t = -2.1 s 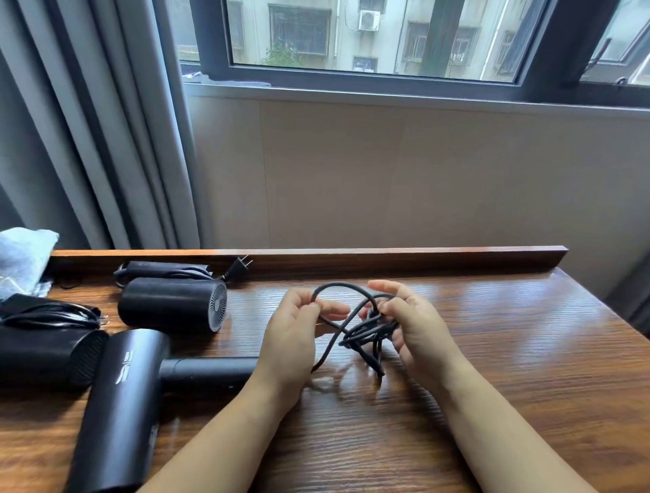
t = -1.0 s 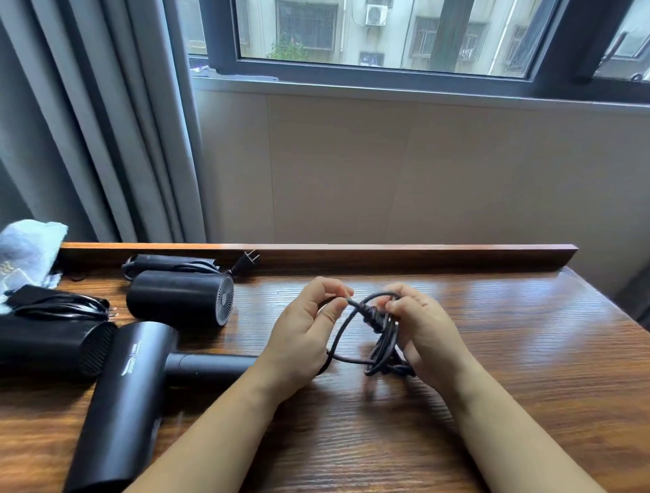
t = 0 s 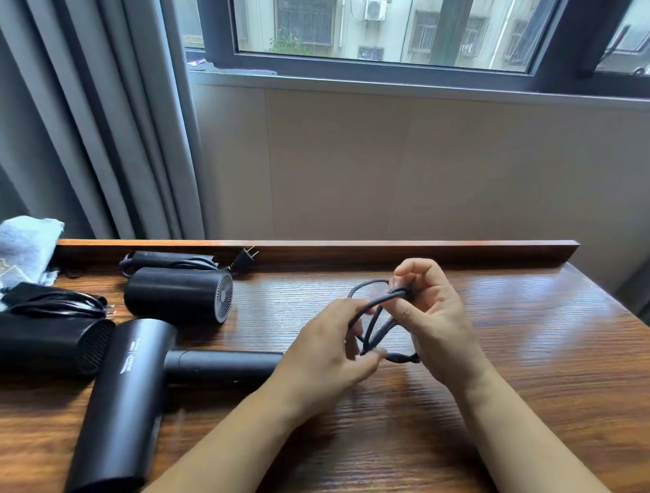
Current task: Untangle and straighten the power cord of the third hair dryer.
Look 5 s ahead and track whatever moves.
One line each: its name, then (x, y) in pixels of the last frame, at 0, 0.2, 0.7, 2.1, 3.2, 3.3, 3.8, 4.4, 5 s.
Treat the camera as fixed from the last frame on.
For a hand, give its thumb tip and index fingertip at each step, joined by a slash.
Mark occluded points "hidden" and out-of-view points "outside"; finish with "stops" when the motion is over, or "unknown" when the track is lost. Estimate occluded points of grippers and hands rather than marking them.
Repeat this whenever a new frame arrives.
black hair dryer power cord: (376, 319) (368, 298) (363, 289) (357, 325) (385, 304) (390, 308) (373, 310) (358, 304) (323, 301)
left hand: (385, 347)/(380, 313) (354, 312)/(356, 307) (360, 312)/(359, 309) (321, 283)/(330, 261) (364, 314)/(376, 314) (373, 329)/(387, 321) (335, 292)/(346, 291) (373, 324)/(392, 292) (299, 281)/(320, 282)
right hand: (381, 302)/(394, 276) (409, 283)/(412, 272) (350, 324)/(349, 316) (396, 285)/(387, 306) (430, 268)/(429, 275) (429, 268)/(425, 279) (424, 269)/(407, 276) (408, 274)/(395, 272) (399, 285)/(387, 288)

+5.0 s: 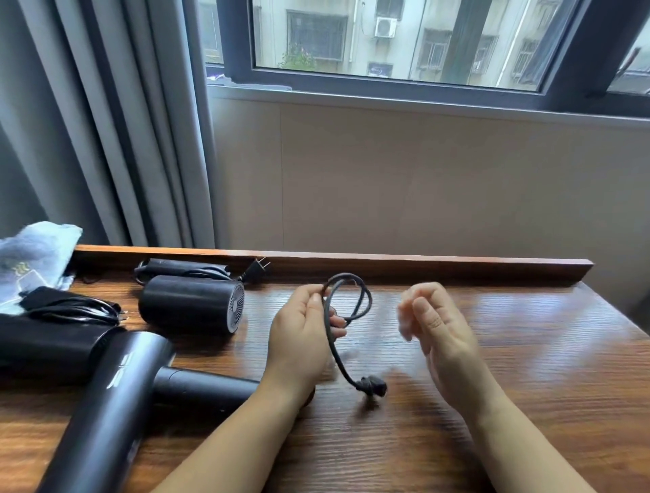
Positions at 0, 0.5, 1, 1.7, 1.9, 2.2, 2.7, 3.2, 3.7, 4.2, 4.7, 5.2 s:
black hair dryer power cord: (335, 315) (327, 288) (364, 305) (357, 320) (350, 317) (328, 301) (359, 320) (379, 320) (382, 315) (362, 326) (361, 323) (339, 311)
left hand: (312, 294)/(333, 295) (303, 284)/(315, 288) (352, 320)/(365, 324) (312, 293)/(328, 292) (294, 286)/(312, 281) (260, 272)/(278, 267) (304, 276)/(317, 275) (335, 298)/(343, 302) (345, 299)/(353, 302) (317, 279)/(324, 281) (316, 280)/(321, 283) (292, 272)/(300, 270)
right hand: (415, 302)/(401, 304) (383, 327)/(379, 320) (385, 329)/(382, 307) (402, 297)/(405, 304) (402, 297)/(407, 306) (392, 323)/(418, 339) (446, 282)/(429, 299) (445, 282)/(447, 312) (406, 303)/(400, 304) (372, 340)/(355, 332) (376, 336)/(377, 328) (422, 305)/(428, 306)

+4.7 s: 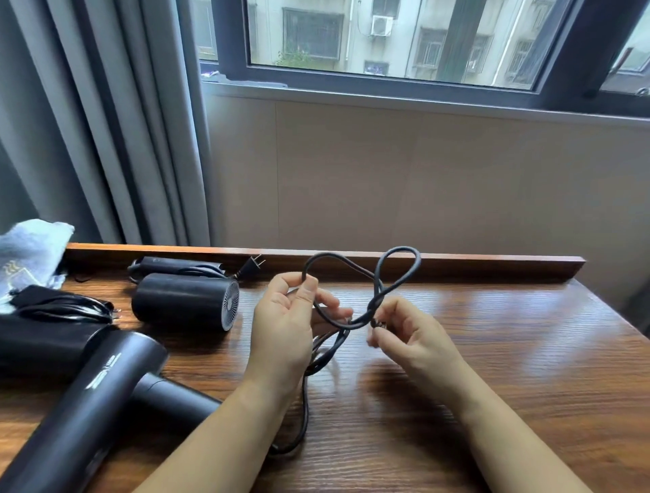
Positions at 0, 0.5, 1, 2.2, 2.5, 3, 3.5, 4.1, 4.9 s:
black hair dryer power cord: (355, 320) (334, 308) (323, 301) (391, 339) (352, 329) (378, 333) (368, 313) (358, 323) (335, 297)
left hand: (311, 277)/(316, 280) (286, 269)/(295, 267) (263, 265)/(275, 261) (378, 329)/(388, 323) (309, 282)/(315, 287) (360, 321)/(349, 299) (329, 292)/(339, 310) (318, 282)/(330, 303) (274, 272)/(292, 282)
right hand: (371, 333)/(372, 325) (416, 302)/(423, 302) (432, 295)/(437, 298) (380, 312)/(383, 314) (393, 311)/(394, 322) (425, 283)/(432, 334) (451, 283)/(447, 271) (387, 305)/(391, 289) (431, 286)/(417, 278)

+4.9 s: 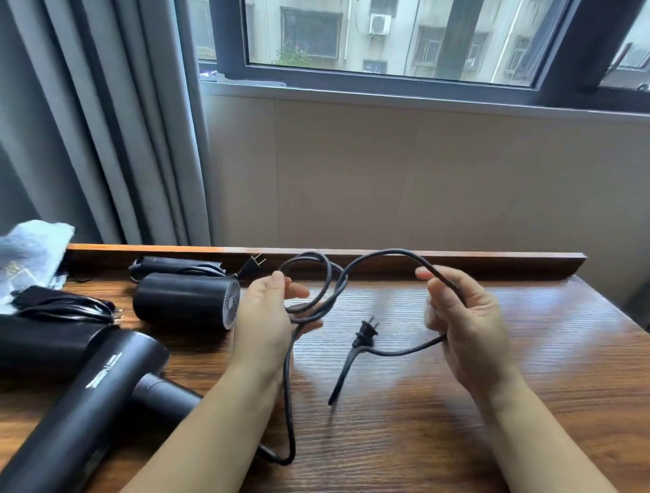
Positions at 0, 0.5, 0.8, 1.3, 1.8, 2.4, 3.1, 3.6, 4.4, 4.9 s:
black hair dryer power cord: (335, 295) (345, 298) (351, 299) (344, 306) (386, 351) (400, 346) (342, 343) (372, 376) (331, 355) (361, 337)
left hand: (274, 270)/(293, 281) (314, 280)/(320, 283) (302, 270)/(316, 271) (305, 285)/(312, 289) (356, 299)/(361, 294) (371, 312)/(385, 305) (266, 277)/(278, 269) (354, 324)/(372, 287) (277, 278)/(282, 267) (368, 356)/(369, 343)
right hand: (432, 283)/(418, 276) (404, 299)/(395, 291) (391, 313)/(385, 309) (387, 317)/(375, 307) (376, 322)/(367, 319) (409, 297)/(411, 290) (394, 303)/(397, 306) (380, 325)/(390, 316) (351, 363)/(354, 347) (388, 339)/(365, 314)

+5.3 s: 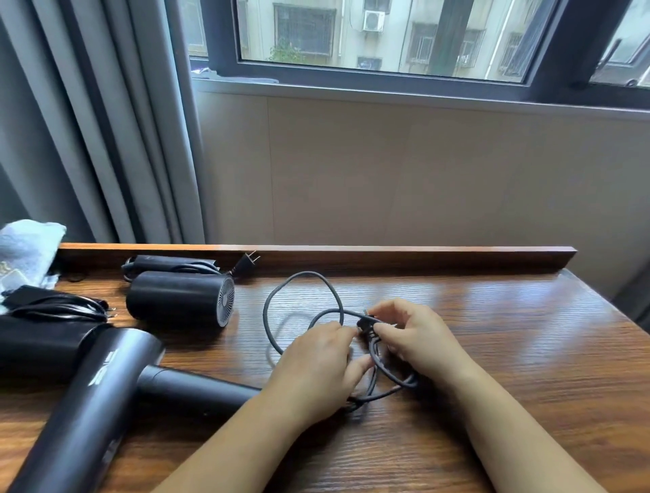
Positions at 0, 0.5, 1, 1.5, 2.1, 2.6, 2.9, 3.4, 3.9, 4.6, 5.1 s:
black hair dryer power cord: (355, 330) (337, 335) (334, 330) (374, 311) (327, 296) (352, 314) (351, 310) (350, 316) (367, 341) (364, 323) (373, 323)
left hand: (372, 349)/(359, 325) (309, 278)/(300, 267) (276, 275)/(223, 246) (384, 328)/(373, 311) (307, 278)/(297, 260) (338, 325)/(328, 266) (347, 330)/(343, 268) (301, 295)/(310, 265) (326, 314)/(328, 315) (322, 323)/(335, 304) (312, 308)/(329, 289)
right hand: (376, 326)/(370, 316) (381, 317)/(371, 320) (411, 298)/(392, 282) (415, 298)/(385, 258) (363, 318)/(351, 323) (364, 318)/(381, 311) (357, 332)/(371, 305) (413, 277)/(404, 276) (406, 288)/(398, 282) (343, 349)/(354, 357) (408, 279)/(398, 276)

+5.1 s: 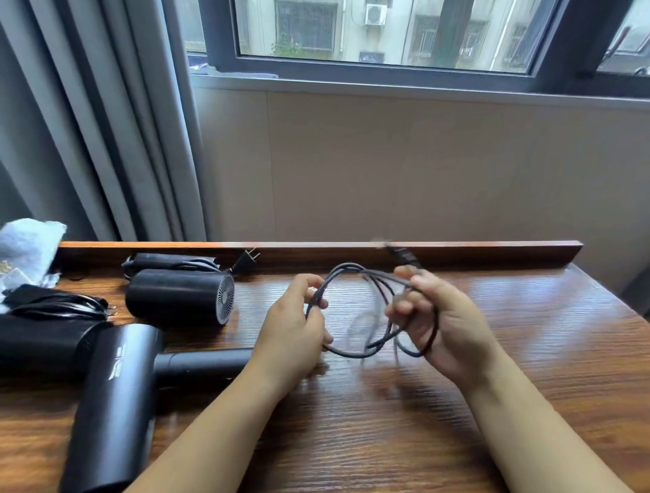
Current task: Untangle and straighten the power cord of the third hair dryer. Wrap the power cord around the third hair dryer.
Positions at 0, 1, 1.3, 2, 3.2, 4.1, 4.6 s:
black hair dryer power cord: (374, 320) (385, 316) (394, 330) (371, 320) (368, 268) (321, 315) (354, 293)
black hair dryer with white logo: (122, 392) (122, 392) (122, 392) (122, 392) (122, 392) (122, 392) (147, 406)
left hand: (312, 305)/(329, 286) (337, 290)/(335, 320) (387, 339)/(368, 384) (316, 283)/(324, 294) (351, 348)/(349, 326) (339, 304)/(321, 214) (200, 345)/(169, 293)
right hand: (410, 275)/(399, 272) (433, 303)/(457, 275) (447, 302)/(444, 283) (436, 219)/(393, 223) (392, 149)/(374, 134) (295, 381)/(280, 335) (357, 322)/(352, 330)

